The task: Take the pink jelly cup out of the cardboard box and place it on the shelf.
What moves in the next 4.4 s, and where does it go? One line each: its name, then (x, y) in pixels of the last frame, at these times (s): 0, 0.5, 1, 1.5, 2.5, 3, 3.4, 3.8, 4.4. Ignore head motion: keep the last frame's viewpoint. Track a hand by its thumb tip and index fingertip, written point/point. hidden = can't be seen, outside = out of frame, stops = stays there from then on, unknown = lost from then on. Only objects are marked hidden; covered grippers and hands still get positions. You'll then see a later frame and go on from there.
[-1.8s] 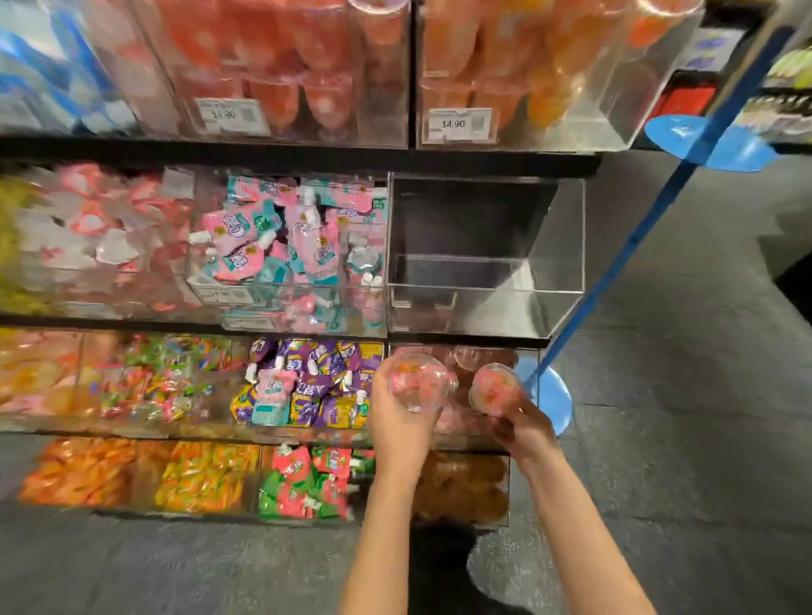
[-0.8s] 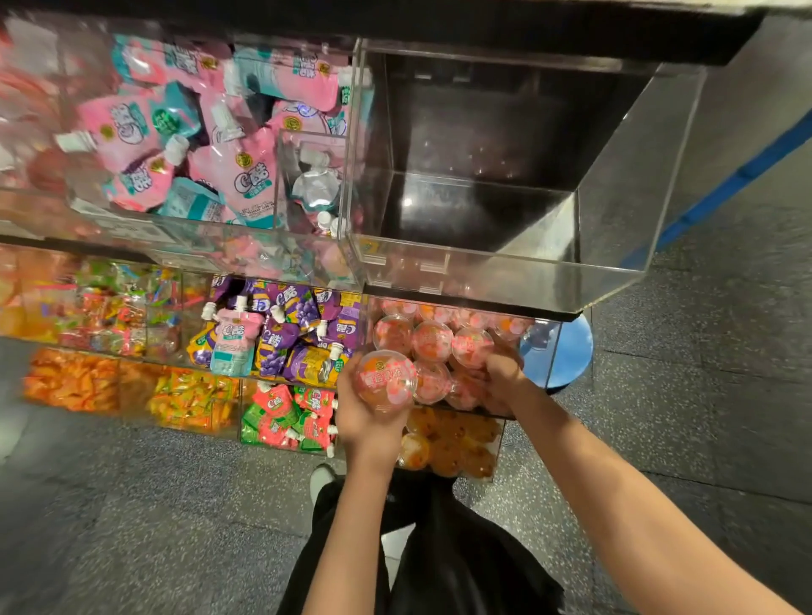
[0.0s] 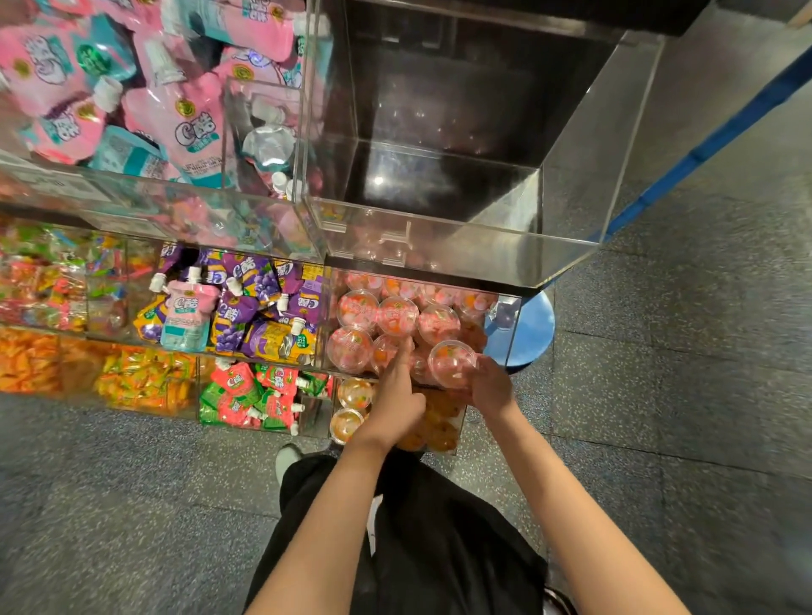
pink jelly cup: (452, 364) (434, 361) (431, 359) hidden hidden hidden hidden hidden hidden
left hand: (417, 398)/(411, 333) (407, 384)/(397, 327) (387, 382)/(372, 349) (118, 494)/(96, 455) unknown
right hand: (461, 363)/(456, 362) (446, 360)/(452, 360) (449, 352)/(460, 352) (105, 407)/(103, 409) unknown

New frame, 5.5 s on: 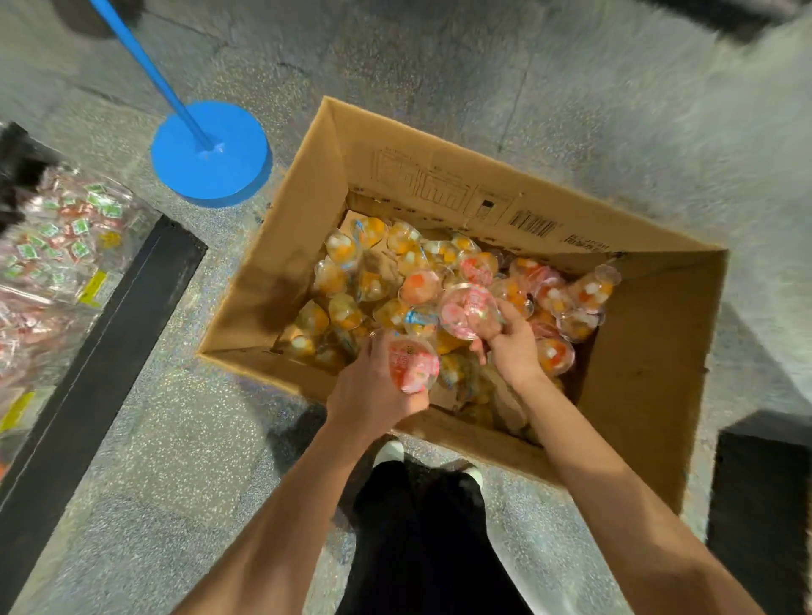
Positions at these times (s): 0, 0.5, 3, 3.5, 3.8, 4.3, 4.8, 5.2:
pink jelly cup: (412, 365) outside outside outside outside outside outside outside
pink jelly cup: (468, 312) outside outside outside outside outside stops
left hand: (429, 394)/(392, 332) outside outside unknown
right hand: (475, 319)/(479, 303) outside outside unknown

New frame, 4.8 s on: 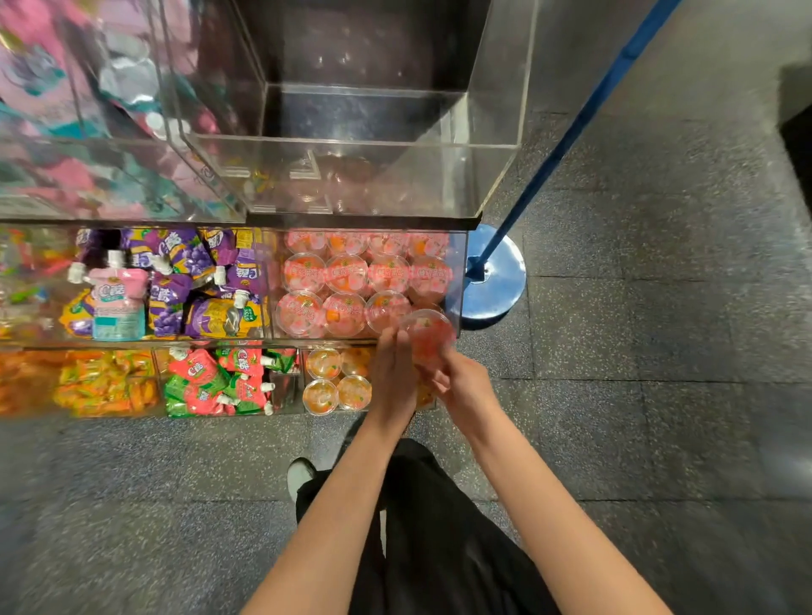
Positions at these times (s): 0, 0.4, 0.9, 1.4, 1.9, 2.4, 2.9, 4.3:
pink jelly cup: (425, 337) (439, 307) (433, 317) stops
left hand: (406, 324)/(424, 330) (391, 374)/(387, 327) (392, 363)/(394, 343) (338, 384)/(334, 369) outside outside unknown
right hand: (433, 336)/(417, 354) (445, 305)/(427, 326) (447, 330)/(439, 338) (406, 333)/(422, 347) outside unknown

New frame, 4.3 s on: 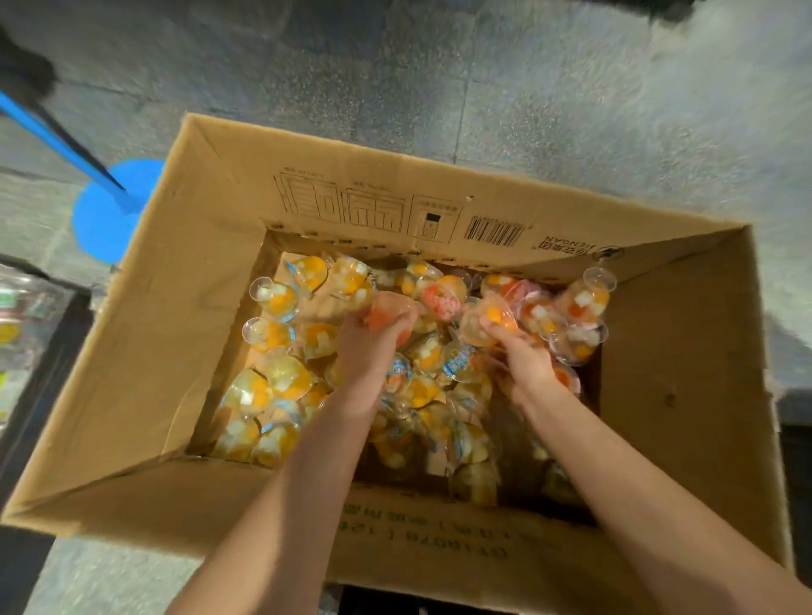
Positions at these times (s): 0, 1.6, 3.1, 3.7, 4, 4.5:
pink jelly cup: (391, 314) hidden hidden hidden hidden outside

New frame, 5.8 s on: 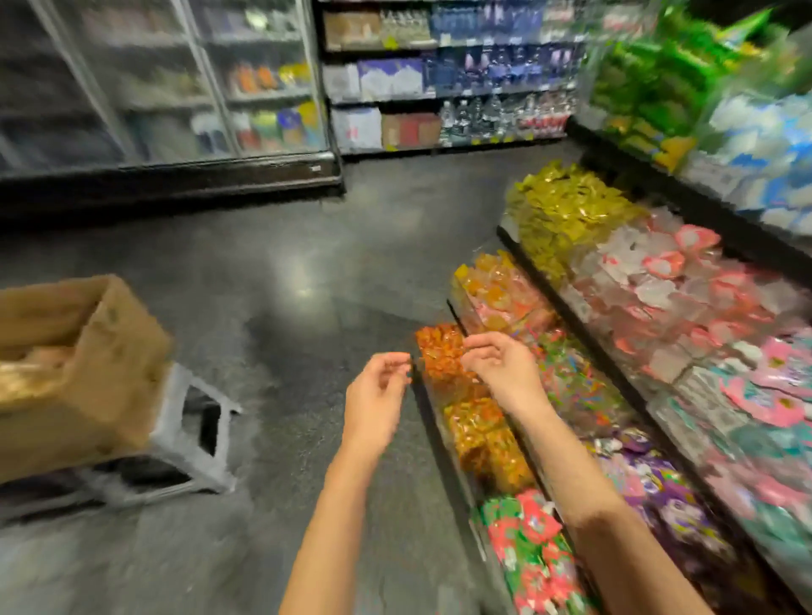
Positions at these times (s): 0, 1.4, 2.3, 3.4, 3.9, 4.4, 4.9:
pink jelly cup: hidden hidden (7, 361) outside outside (111, 251) (325, 425)
pink jelly cup: hidden hidden (16, 330) (47, 348) outside (146, 246) (365, 470)
left hand: (399, 374)/(412, 360) outside outside outside outside (121, 274)/(102, 238) (317, 485)/(346, 383)
right hand: (468, 368)/(462, 351) (41, 311)/(43, 308) (14, 340)/(14, 351) (41, 348)/(56, 339) outside (102, 267)/(157, 243) (297, 476)/(381, 449)

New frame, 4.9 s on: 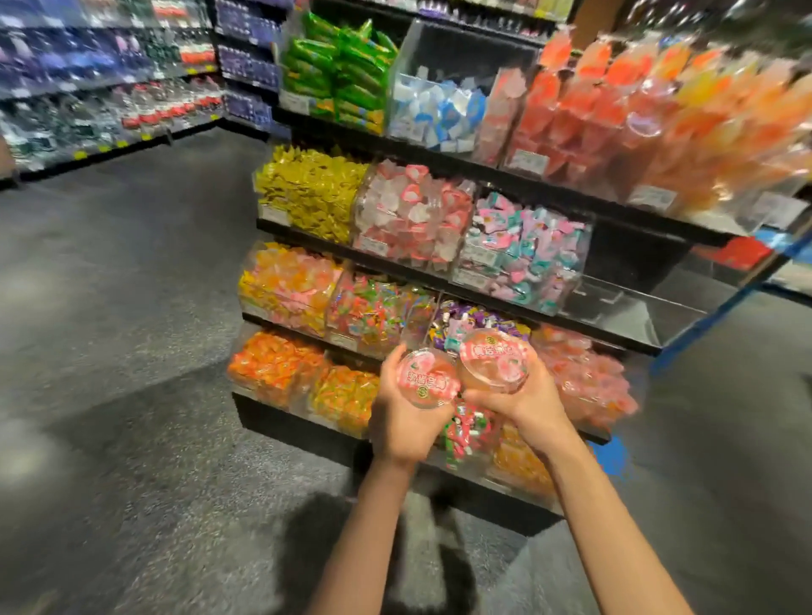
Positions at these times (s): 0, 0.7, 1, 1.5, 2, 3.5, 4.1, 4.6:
pink jelly cup: (428, 378) (567, 329) (578, 322) (574, 357) (582, 369) (632, 374) (633, 373) (627, 369)
pink jelly cup: (494, 359) (643, 340) (651, 342) (621, 357) (611, 356) stops
left hand: (465, 406)/(413, 343) (592, 340)/(542, 308) (600, 331)/(565, 312) (591, 367)/(565, 349) (596, 383)/(577, 359) (627, 377)/(621, 381) (606, 372)/(607, 370) (597, 371)/(582, 364)
right hand: (460, 407)/(484, 346) (617, 343)/(623, 347) (624, 353)/(637, 346) (602, 370)/(610, 367) (597, 362)/(610, 356) (631, 380)/(630, 376) (637, 378)/(630, 378) (625, 367)/(628, 366)

